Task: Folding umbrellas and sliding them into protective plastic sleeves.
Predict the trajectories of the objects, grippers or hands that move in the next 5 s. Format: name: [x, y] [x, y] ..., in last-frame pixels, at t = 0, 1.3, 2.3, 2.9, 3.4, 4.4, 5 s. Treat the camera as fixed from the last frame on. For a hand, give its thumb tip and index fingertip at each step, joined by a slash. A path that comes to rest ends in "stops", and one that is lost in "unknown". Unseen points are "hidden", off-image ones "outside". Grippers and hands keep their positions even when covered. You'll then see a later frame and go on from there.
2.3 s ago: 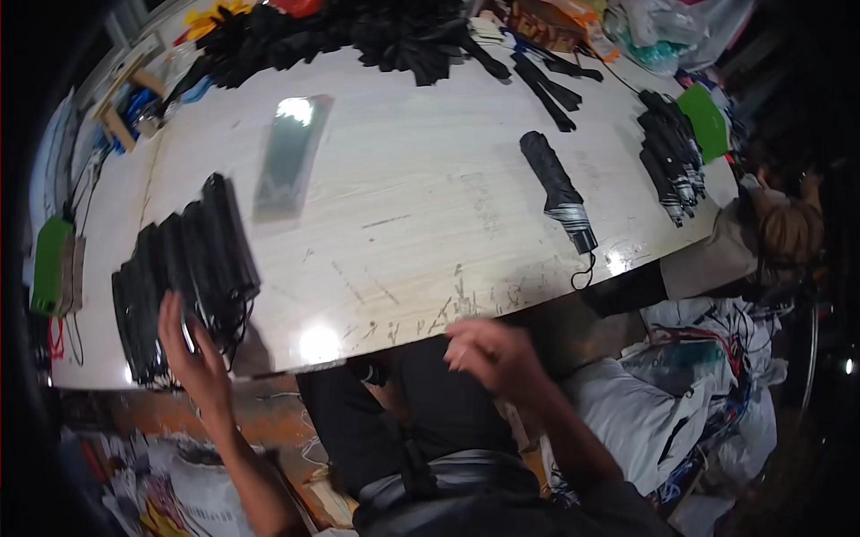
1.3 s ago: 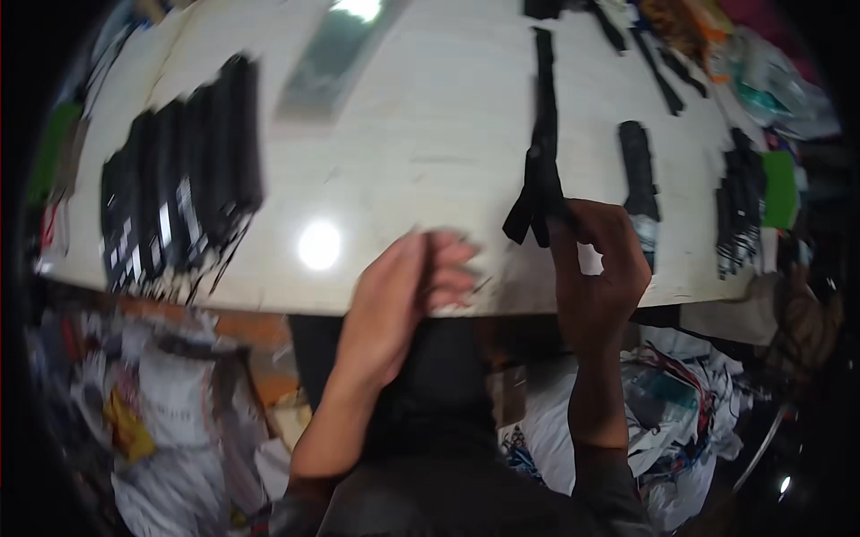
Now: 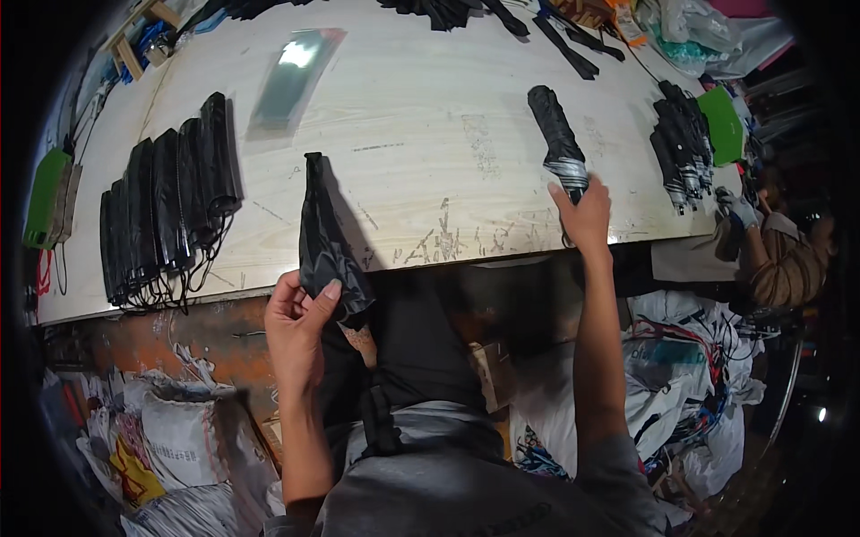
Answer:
folded black umbrella with silver trim: [559, 145] [408, 307] [332, 290] [326, 283] [357, 245] [412, 228] [435, 243]
black fabric umbrella sleeve: [327, 242] [281, 199] [319, 281] [323, 282] [353, 239] [411, 225] [433, 238]
clear plastic sleeve: hidden hidden hidden hidden hidden [254, 80] [322, 160]
left hand: [322, 287]/[322, 273] [318, 269]/[308, 231] [349, 295]/[370, 282] [362, 292]/[380, 281] [381, 275]/[384, 272] [247, 110]/[238, 126] [316, 222]/[326, 212]
right hand: [557, 187]/[585, 180] [450, 401]/[444, 362] [397, 372]/[407, 337] [409, 339]/[408, 317] [407, 292]/[401, 294] [423, 296]/[421, 281] [436, 303]/[433, 289]

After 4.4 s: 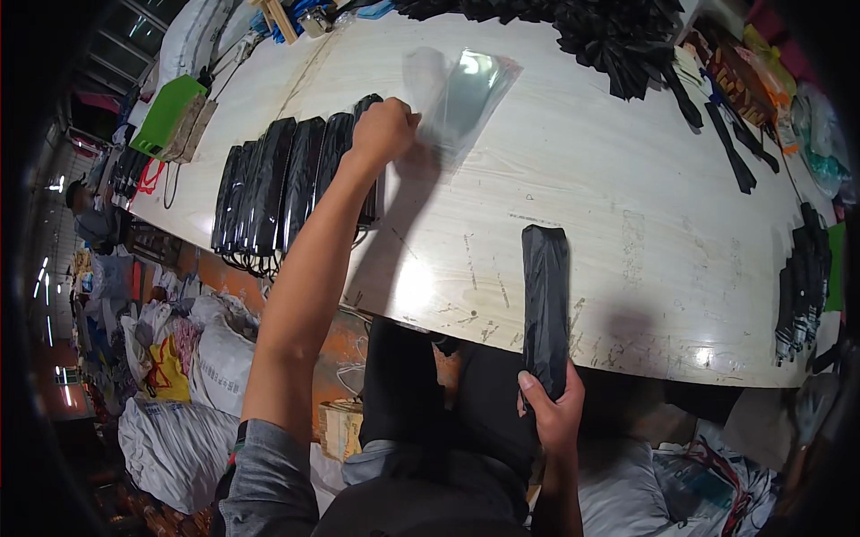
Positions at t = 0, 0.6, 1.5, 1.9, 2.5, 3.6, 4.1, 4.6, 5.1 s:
folded black umbrella with silver trim: [544, 313] [560, 333] [519, 389] [537, 386] [514, 321] [401, 320] [419, 298] [341, 243] [253, 182]
black fabric umbrella sleeve: [544, 309] [560, 328] [517, 385] [536, 384] [514, 321] [401, 320] [419, 298] [341, 243] [253, 182]
clear plastic sleeve: [425, 91] [483, 214] [476, 273] [502, 303] [392, 282] [382, 291] [414, 289] [340, 236] [253, 182]
left hand: [412, 120]/[398, 132] [456, 277]/[469, 268] [409, 289]/[432, 266] [455, 338]/[456, 310] [376, 340]/[384, 303] [378, 376]/[397, 347] [417, 377]/[416, 340] [358, 325]/[320, 283] [249, 184]/[241, 163]
right hand: [527, 380]/[531, 366] [534, 391]/[538, 376] [507, 474]/[543, 439] [526, 467]/[566, 438] [500, 404]/[526, 362] [456, 403]/[452, 368] [467, 413]/[483, 368] [432, 426]/[431, 398] [440, 414]/[447, 395]

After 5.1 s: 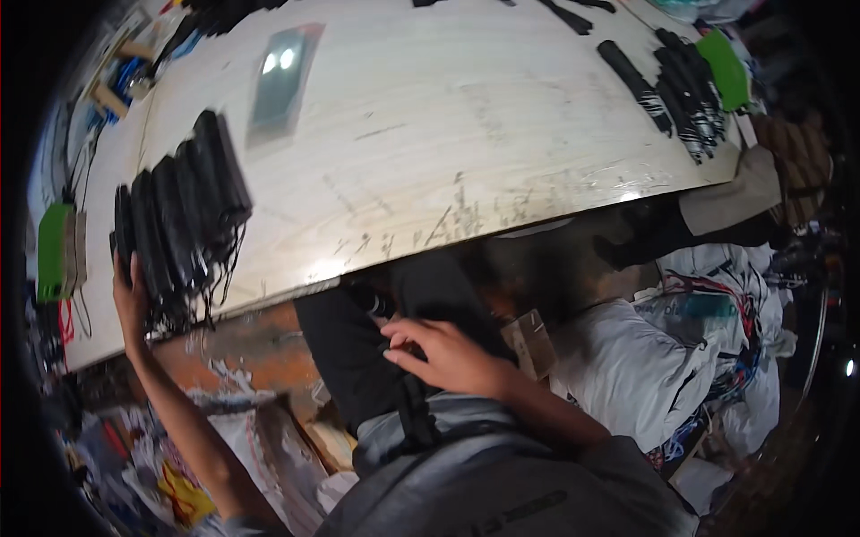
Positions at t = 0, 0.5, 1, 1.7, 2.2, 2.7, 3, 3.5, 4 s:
black fabric umbrella sleeve: [564, 13] [564, 13] [557, 3] [522, 44] [529, 82] [406, 203] [414, 214] [407, 219] [379, 226]
folded black umbrella with silver trim: [634, 83] [634, 83] [634, 83] [634, 83] [634, 83] [634, 83] [634, 83] [634, 83] [614, 84]
left hand: [135, 256]/[122, 244] [298, 256]/[293, 239] [310, 255]/[311, 245] [339, 235]/[337, 229] [355, 210]/[356, 210] [425, 237]/[437, 247] [424, 250]/[436, 255] [388, 283]/[391, 268] [373, 280]/[371, 265]
right hand: [396, 356]/[391, 333] [493, 170]/[490, 153] [575, 24]/[587, 14] [497, 55]/[497, 46] [566, 118]/[566, 116] [450, 212]/[452, 201] [455, 221]/[459, 209] [526, 196]/[530, 174] [652, 125]/[660, 123]

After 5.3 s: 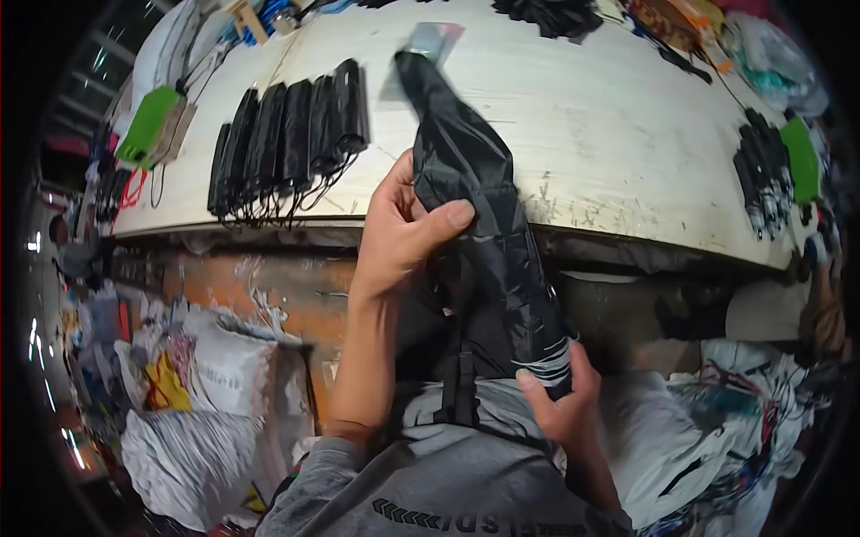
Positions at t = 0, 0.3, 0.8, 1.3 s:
black fabric umbrella sleeve: [457, 141] [403, 227] [391, 246] [468, 188]
folded black umbrella with silver trim: [517, 289] [364, 265] [331, 246] [432, 147]
left hand: [459, 201]/[462, 165] [438, 341]/[482, 264] [410, 267]/[425, 244] [418, 193]/[431, 202]
right hand: [523, 377]/[541, 342] [490, 372]/[462, 371] [450, 367]/[439, 329] [480, 250]/[481, 246]

